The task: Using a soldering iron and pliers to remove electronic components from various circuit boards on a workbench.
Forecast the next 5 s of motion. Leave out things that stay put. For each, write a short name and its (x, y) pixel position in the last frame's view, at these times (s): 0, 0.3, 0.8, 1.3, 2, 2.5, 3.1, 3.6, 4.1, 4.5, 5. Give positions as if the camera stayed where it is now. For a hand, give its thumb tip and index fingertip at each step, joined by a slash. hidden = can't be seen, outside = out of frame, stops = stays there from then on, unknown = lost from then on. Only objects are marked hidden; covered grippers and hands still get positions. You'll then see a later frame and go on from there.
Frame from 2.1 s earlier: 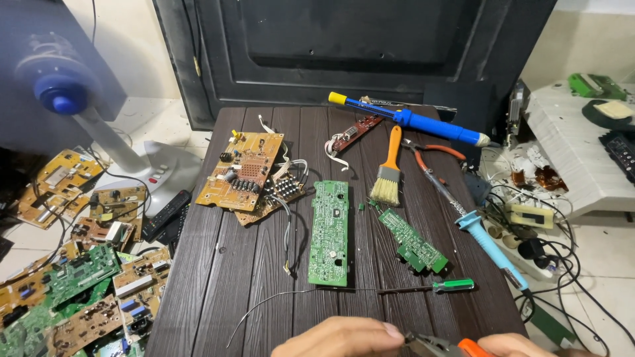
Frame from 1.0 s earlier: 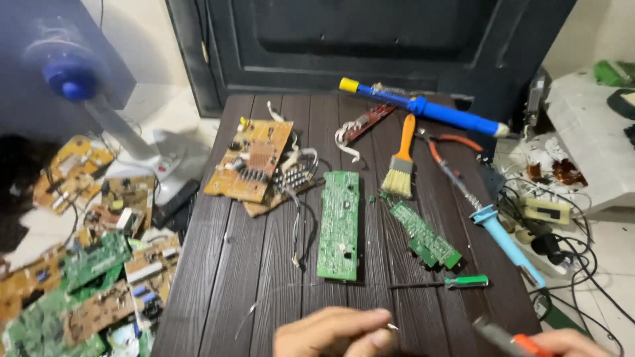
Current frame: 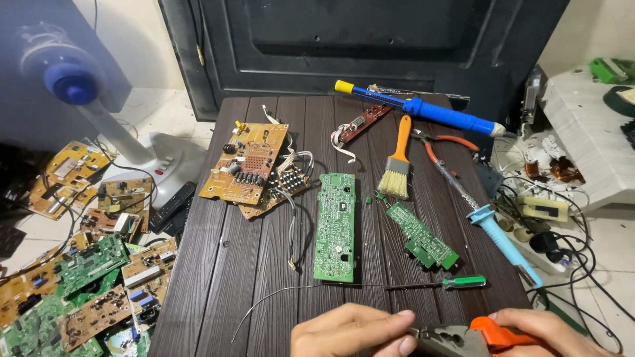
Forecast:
orange-handled combination pliers: (480, 336) (481, 336) (481, 342) (596, 329) (434, 324) (437, 315) (458, 321) (458, 321) (431, 312) (430, 311) (435, 314)
small metal USB connector: (414, 332) (413, 331) (413, 337) (327, 314) (385, 322) (384, 316) (447, 341) outside (391, 312) (399, 305) (471, 335)
left hand: (409, 340)/(408, 321) (407, 340)/(408, 320) (401, 338)/(399, 338) (278, 314)/(278, 301) (369, 320)/(380, 319) (372, 311)/(388, 309) (435, 349)/(442, 324) outside (380, 320)/(387, 292) (394, 311)/(407, 288) (476, 336)/(479, 325)
right hand: (516, 355)/(501, 316) (516, 352)/(507, 318) (510, 348)/(503, 353) (583, 334)/(561, 329) (467, 344)/(453, 325) (442, 341)/(453, 316) outside/(475, 351) outside (438, 332)/(448, 313) (443, 323)/(442, 318) (472, 348)/(478, 333)

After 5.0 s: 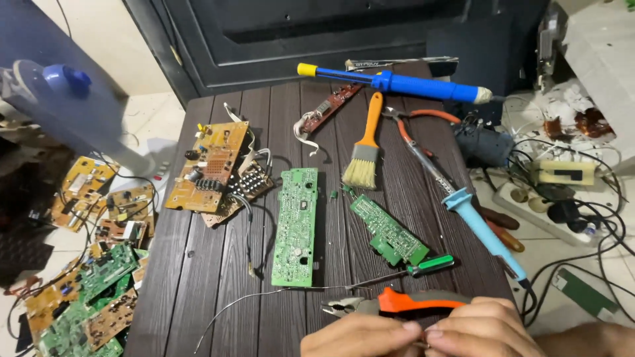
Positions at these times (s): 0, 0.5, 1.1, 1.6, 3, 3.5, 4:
small metal USB connector: (422, 344) outside outside outside outside (172, 289) hidden
left hand: (416, 350)/(419, 338) outside outside outside outside (167, 299)/(166, 289) (203, 261)/(203, 241)
right hand: (432, 353)/(437, 338) outside outside outside outside/(443, 351) unknown

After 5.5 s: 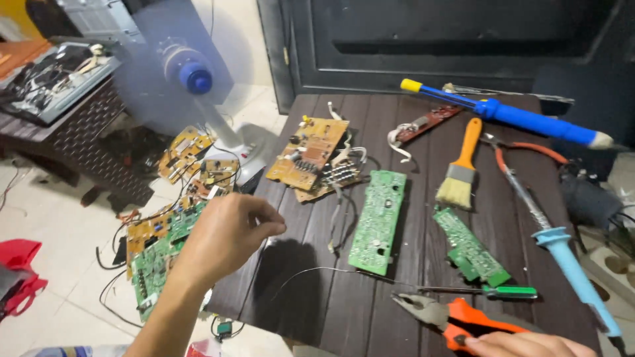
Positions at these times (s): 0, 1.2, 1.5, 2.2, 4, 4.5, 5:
orange-handled combination pliers: (460, 322) (489, 335) (488, 336) (477, 332) outside stops
left hand: (277, 232)/(278, 227) (441, 207)/(441, 199) (450, 213)/(464, 210) (465, 251)/(475, 229) (270, 266)/(238, 228) stops
right hand: outside/(471, 347) outside/(481, 348) outside/(486, 349) outside/(485, 351) outside outside outside

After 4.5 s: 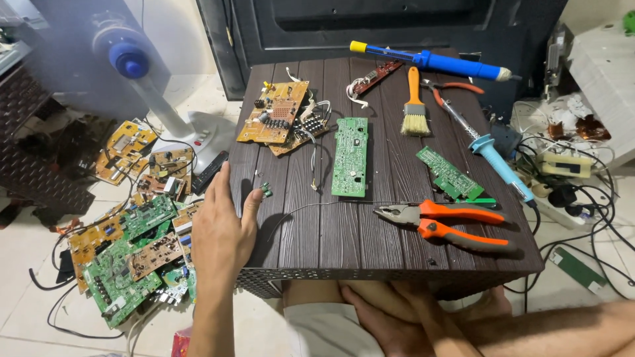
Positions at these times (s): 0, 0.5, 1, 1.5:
right hand: (360, 331)/(343, 290) (390, 330)/(351, 287) (385, 332)/(356, 286) (378, 337)/(350, 293)

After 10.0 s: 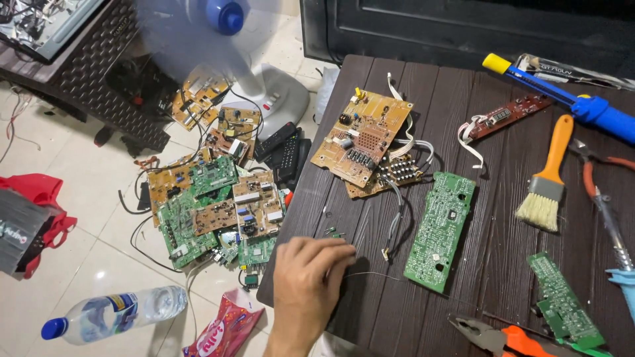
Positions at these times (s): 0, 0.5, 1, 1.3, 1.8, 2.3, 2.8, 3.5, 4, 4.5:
small stepped green and tan circuit board: (564, 302) (564, 302) (564, 302) (561, 297) (519, 283) (503, 300) (512, 327) (515, 344) (520, 326) (521, 325)
left hand: (348, 257)/(350, 250) (308, 230)/(310, 213) (431, 297)/(420, 264) (448, 300)/(430, 252) (424, 294)/(414, 257) (439, 302)/(425, 262) outside/(488, 282) outside/(498, 298) outside/(490, 301) (485, 356)/(465, 323)

